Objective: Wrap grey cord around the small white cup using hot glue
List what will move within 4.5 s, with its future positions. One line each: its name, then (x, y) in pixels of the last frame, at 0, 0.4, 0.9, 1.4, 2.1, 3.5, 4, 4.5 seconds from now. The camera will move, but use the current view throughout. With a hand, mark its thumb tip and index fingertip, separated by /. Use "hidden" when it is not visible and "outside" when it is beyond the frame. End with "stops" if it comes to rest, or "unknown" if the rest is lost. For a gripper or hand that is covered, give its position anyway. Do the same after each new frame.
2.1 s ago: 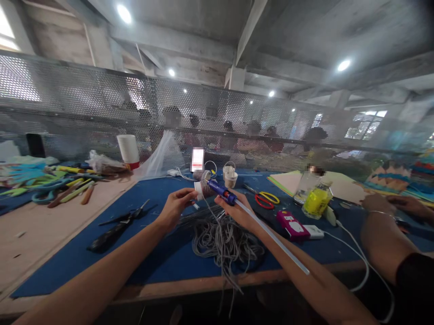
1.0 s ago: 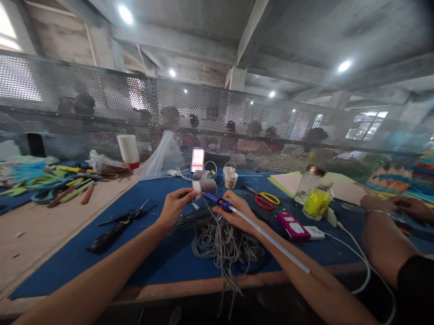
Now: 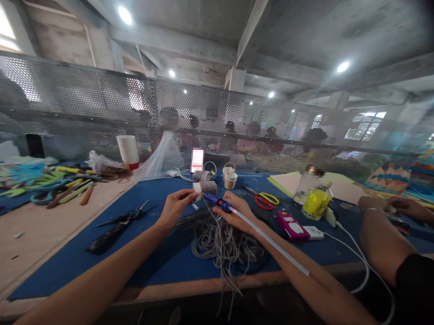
blue hot glue gun: (220, 203) (221, 202) (222, 201) (223, 200) (221, 203) (233, 187) (263, 176) (255, 187)
right hand: (216, 210)/(224, 212) (216, 210)/(223, 211) (217, 207)/(225, 209) (217, 206)/(226, 208) (216, 209)/(225, 209) (229, 194)/(231, 192) (259, 183)/(262, 180) (257, 195)/(261, 190)

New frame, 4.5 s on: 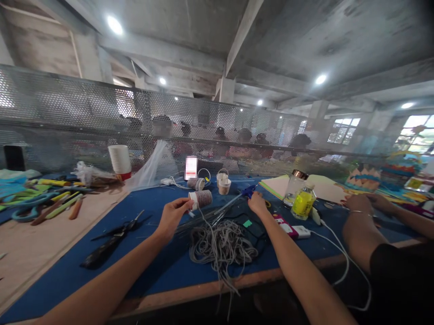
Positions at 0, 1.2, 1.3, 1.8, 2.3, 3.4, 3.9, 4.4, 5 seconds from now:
small white cup wrapped in grey cord: (200, 200) (201, 199) (202, 199) (205, 206) (207, 208) (208, 210) stops
left hand: (194, 202)/(195, 202) (195, 203)/(196, 203) (196, 203)/(197, 204) (201, 208)/(203, 209) (202, 210)/(203, 212) stops
right hand: (250, 200)/(254, 195) (207, 207)/(206, 206) (208, 206)/(207, 206) (210, 200)/(209, 200) (211, 198)/(210, 199) (213, 198)/(214, 199) stops

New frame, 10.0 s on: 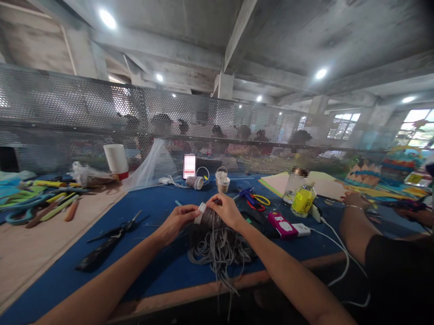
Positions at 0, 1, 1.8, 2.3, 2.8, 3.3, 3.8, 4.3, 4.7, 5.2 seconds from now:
small white cup wrapped in grey cord: (207, 216) (206, 215) (205, 215) (204, 213) (205, 210) (205, 208) (205, 209) (203, 204) (202, 204) (200, 200)
blue hot glue gun: (245, 194) (245, 194) (245, 194) (245, 194) (245, 194) (245, 194) (248, 195) (256, 189) (245, 176) (221, 197)
left hand: (201, 213)/(205, 213) (201, 213)/(204, 213) (198, 209)/(203, 210) (197, 207)/(203, 208) (196, 205)/(201, 206) (195, 205)/(200, 203) (196, 206)/(201, 204) (193, 203)/(197, 202) stops
right hand: (208, 203)/(210, 204) (209, 201)/(211, 203) (210, 199)/(213, 200) (211, 200)/(211, 200) (222, 192)/(219, 195) (247, 180)/(248, 181) (248, 200)/(254, 195) (254, 189)/(260, 188) (239, 181)/(237, 181) (214, 205)/(215, 204)

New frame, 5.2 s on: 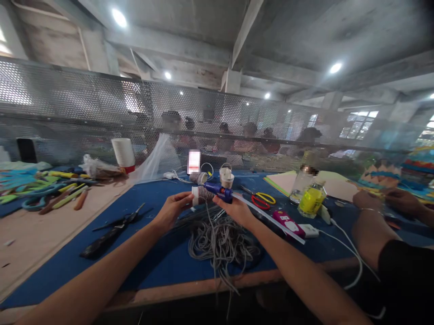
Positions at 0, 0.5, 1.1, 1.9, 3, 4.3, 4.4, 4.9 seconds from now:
blue hot glue gun: (222, 192) (218, 198) (216, 200) (216, 200) (216, 201) stops
right hand: (216, 200)/(217, 200) (214, 204)/(219, 205) (213, 206)/(219, 207) (213, 206)/(221, 208) (213, 208)/(221, 210) stops

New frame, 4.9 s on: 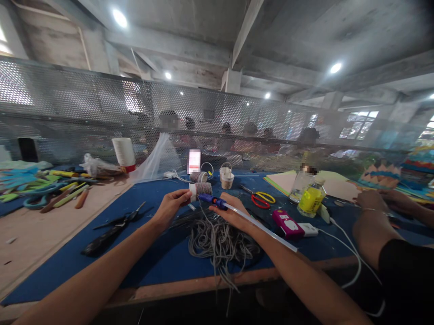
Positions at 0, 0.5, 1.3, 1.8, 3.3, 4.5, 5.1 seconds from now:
small white cup wrapped in grey cord: (200, 190) (201, 193) (199, 192) (201, 192) (200, 191) (205, 199) (205, 200)
blue hot glue gun: (216, 202) (218, 198) (256, 175) (250, 191) stops
left hand: (192, 193)/(195, 191) (194, 194)/(197, 193) (190, 193)/(193, 192) (191, 194)/(193, 192) (192, 194)/(195, 191) (197, 199)/(201, 196) (197, 199)/(201, 198)
right hand: (212, 208)/(221, 210) (214, 204)/(221, 205) (254, 183)/(258, 180) (254, 197)/(256, 192) (204, 204)/(205, 206) (199, 186)/(201, 187) (207, 184)/(208, 185)

